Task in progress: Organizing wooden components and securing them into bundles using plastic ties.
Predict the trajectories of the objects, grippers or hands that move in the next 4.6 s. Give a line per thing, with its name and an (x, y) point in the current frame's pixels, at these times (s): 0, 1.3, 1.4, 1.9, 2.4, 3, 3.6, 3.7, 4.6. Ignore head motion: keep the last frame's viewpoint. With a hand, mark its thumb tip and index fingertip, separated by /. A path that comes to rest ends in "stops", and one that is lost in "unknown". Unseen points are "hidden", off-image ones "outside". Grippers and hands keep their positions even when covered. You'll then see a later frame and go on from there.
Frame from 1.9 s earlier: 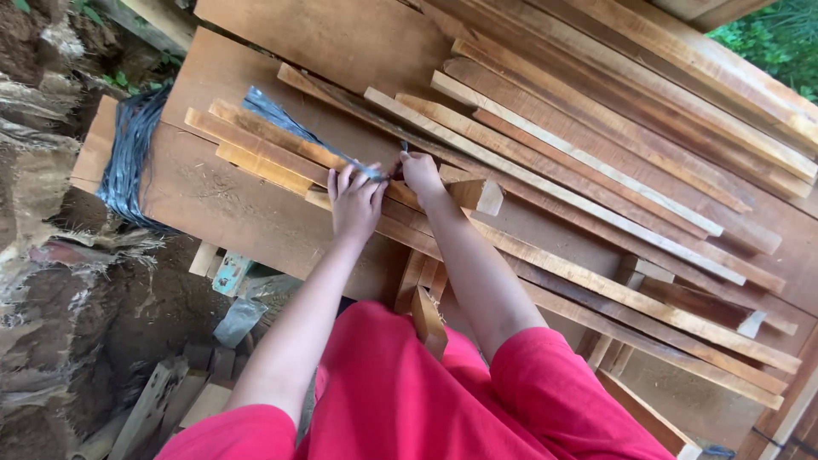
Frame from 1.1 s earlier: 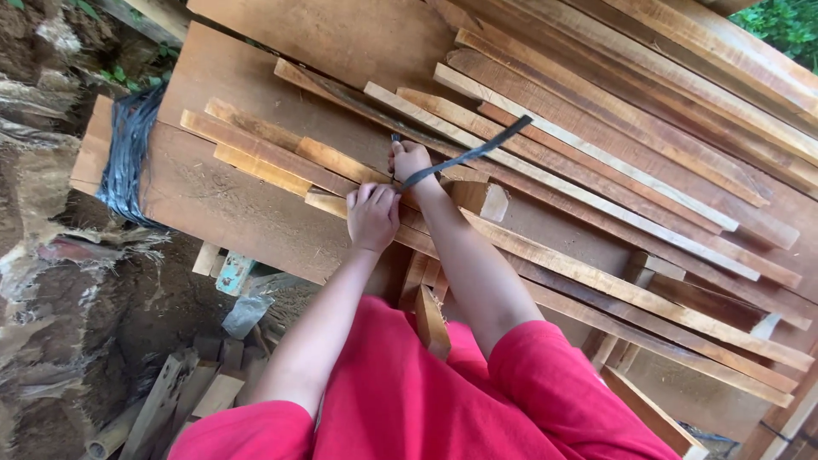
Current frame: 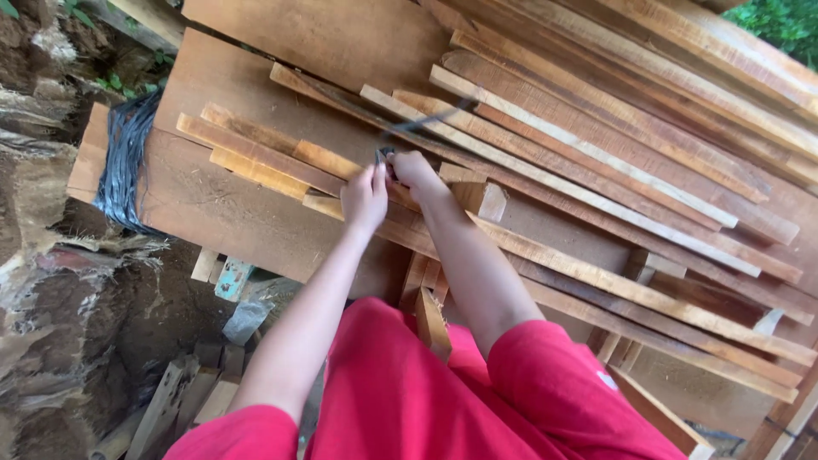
dark blue plastic tie: (383, 156) (393, 186) (393, 186) (395, 191) (387, 184) (384, 174) (389, 177) (391, 177) (382, 174)
left hand: (382, 166)/(383, 183) (393, 203)/(389, 220) (393, 203)/(390, 221) (393, 206)/(395, 223) (376, 148)/(383, 162) (388, 140)/(392, 147) (375, 178)/(376, 175) (376, 180)/(379, 176) (385, 169)/(376, 171)
right hand: (387, 156)/(385, 167) (391, 156)/(384, 173) (383, 161)/(388, 182) (392, 175)/(397, 184) (395, 154)/(389, 163) (377, 173)/(380, 186) (392, 163)/(388, 172) (392, 165)/(387, 173) (390, 175)/(394, 181)

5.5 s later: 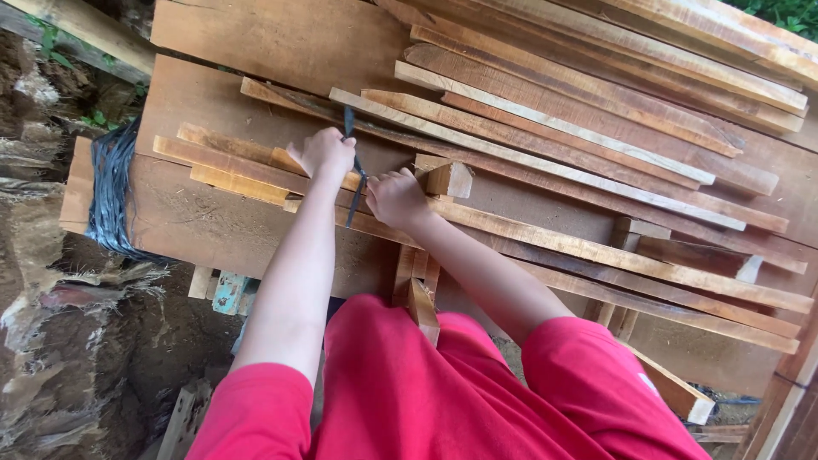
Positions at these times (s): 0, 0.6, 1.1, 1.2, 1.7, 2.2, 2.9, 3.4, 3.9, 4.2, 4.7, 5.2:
dark blue plastic tie: hidden hidden hidden hidden hidden hidden hidden hidden hidden hidden (100, 220) (109, 202)
bundle of wooden slats: (473, 235) (473, 235) (473, 235) (473, 235) (477, 244) (476, 253) (485, 230) stops
left hand: (352, 142)/(347, 145) (370, 139)/(370, 151) (362, 136)/(362, 144) (362, 137)/(366, 148) (399, 212)/(375, 170) (407, 256)/(391, 186) (332, 231)/(322, 209) (125, 245)/(123, 240) (89, 234)/(82, 231) (69, 232)/(63, 228) (93, 239)/(88, 236) (92, 244)/(102, 244)
right hand: (368, 190)/(376, 192) (373, 176)/(375, 178) (379, 188)/(379, 194) (380, 191)/(380, 197) (410, 246)/(429, 206) (427, 264)/(440, 208) (407, 235)/(409, 228) (148, 229)/(152, 224) (74, 240)/(76, 232) (93, 233)/(99, 230) (92, 214)/(104, 215) (106, 211)/(113, 207)

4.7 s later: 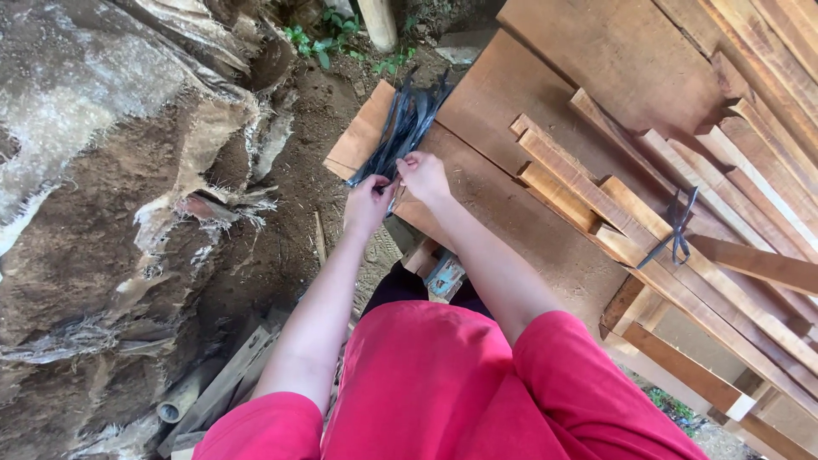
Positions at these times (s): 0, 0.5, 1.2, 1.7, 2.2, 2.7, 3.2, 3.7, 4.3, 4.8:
dark blue plastic tie: (397, 172) (406, 156) (493, 149) (667, 249) (795, 379) outside (812, 386) outside outside (627, 390)
bundle of wooden slats: (703, 279) (703, 279) (703, 279) (703, 279) (703, 279) (707, 306) (693, 314) (703, 323) (735, 337) (721, 340)
left hand: (393, 191)/(388, 185) (389, 194)/(390, 195) (390, 196)/(388, 192) (400, 199)/(398, 199) (718, 322)/(716, 319) (813, 386)/(808, 355) (735, 379)/(774, 333) (727, 379)/(772, 330) (730, 377)/(774, 328) (752, 341)/(756, 330)
right hand: (397, 165)/(400, 168) (403, 165)/(404, 161) (492, 144)/(478, 146) (672, 216)/(655, 193) (799, 368)/(781, 355) outside (811, 393)/(808, 388) outside outside (661, 387)/(648, 385)

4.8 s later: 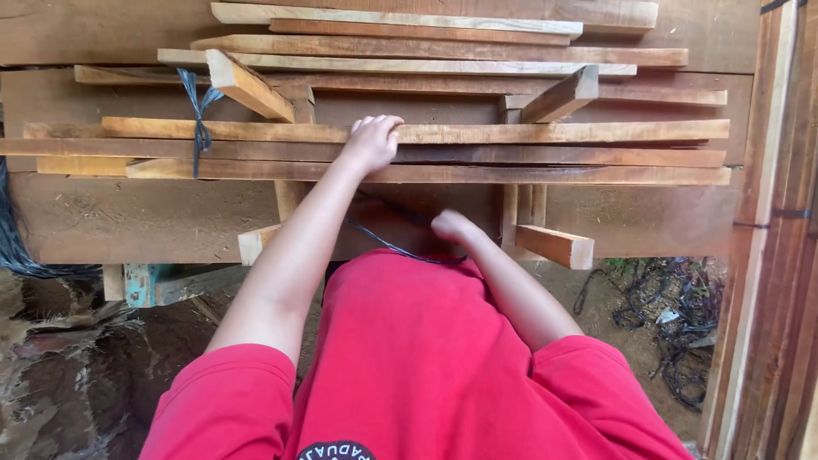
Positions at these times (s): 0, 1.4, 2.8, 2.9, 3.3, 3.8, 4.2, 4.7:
dark blue plastic tie: (415, 252) (278, 237) (295, 225) (295, 221) (443, 238) (436, 193) (435, 160) (449, 137)
left hand: (395, 135)/(402, 124) (424, 141)/(412, 148) (444, 131)/(423, 148) (447, 128)/(437, 151) (442, 121)/(445, 114) (442, 117)/(445, 108) (442, 115)/(440, 96) (442, 112)/(442, 123)
right hand: (438, 230)/(438, 236) (433, 231)/(429, 232) (471, 197)/(457, 189) (469, 198)/(456, 191) (457, 222)/(452, 215) (437, 205)/(435, 209) (451, 128)/(436, 151) (451, 98)/(447, 85)

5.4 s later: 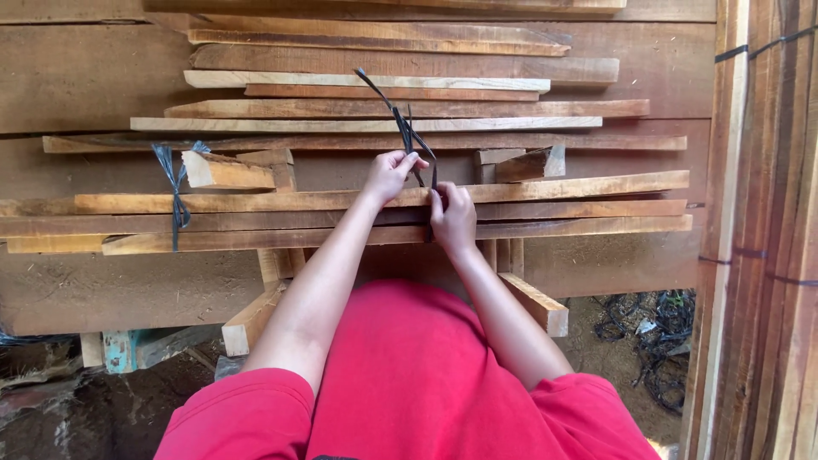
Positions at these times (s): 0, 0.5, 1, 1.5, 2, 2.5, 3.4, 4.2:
left hand: (416, 156)/(424, 164) (422, 183)/(414, 188) (419, 183)/(410, 192) (423, 174)/(424, 183) (449, 162)/(446, 169) (434, 160)/(430, 181) (433, 172)/(428, 169) (429, 156)/(430, 163)
right hand: (431, 194)/(435, 189) (436, 187)/(441, 190) (433, 195)/(437, 193) (439, 175)/(438, 179) (437, 169)/(432, 182) (441, 163)/(438, 174) (435, 178)/(433, 176) (436, 170)/(433, 170)

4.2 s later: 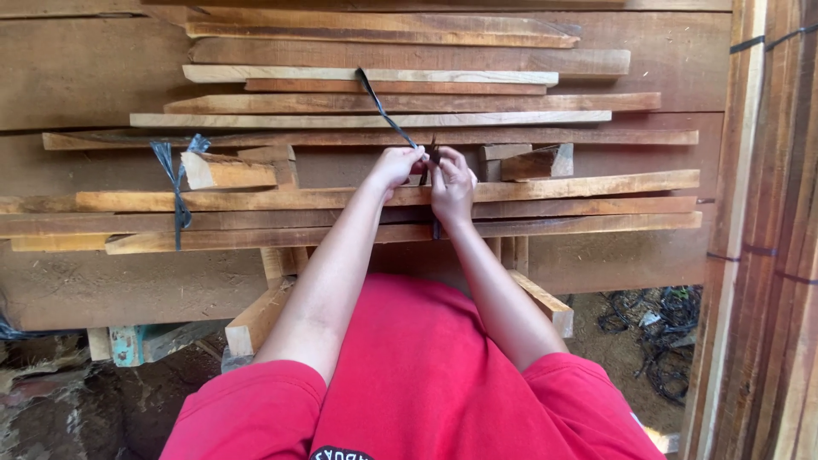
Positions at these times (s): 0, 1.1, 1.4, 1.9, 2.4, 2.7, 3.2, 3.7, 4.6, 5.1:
dark blue plastic tie: (431, 160) (431, 169) (423, 185) (419, 185) (424, 185) (422, 181) (424, 182) (420, 181) (430, 185) (428, 185)
left hand: (423, 148)/(424, 155) (429, 162)/(431, 176) (428, 158)/(433, 174) (421, 160)/(426, 173) (428, 175)/(426, 179) (427, 164)/(419, 186) (424, 162)/(425, 178) (426, 161)/(429, 177) (423, 165)/(427, 178) (428, 160)/(430, 177)
right hand: (429, 164)/(427, 164) (438, 179)/(430, 190) (426, 201)/(424, 204) (426, 189)/(427, 193) (429, 186)/(430, 190) (432, 184)/(431, 192) (432, 185)/(428, 193) (431, 191)/(419, 191) (443, 178)/(424, 185) (444, 184)/(427, 203)

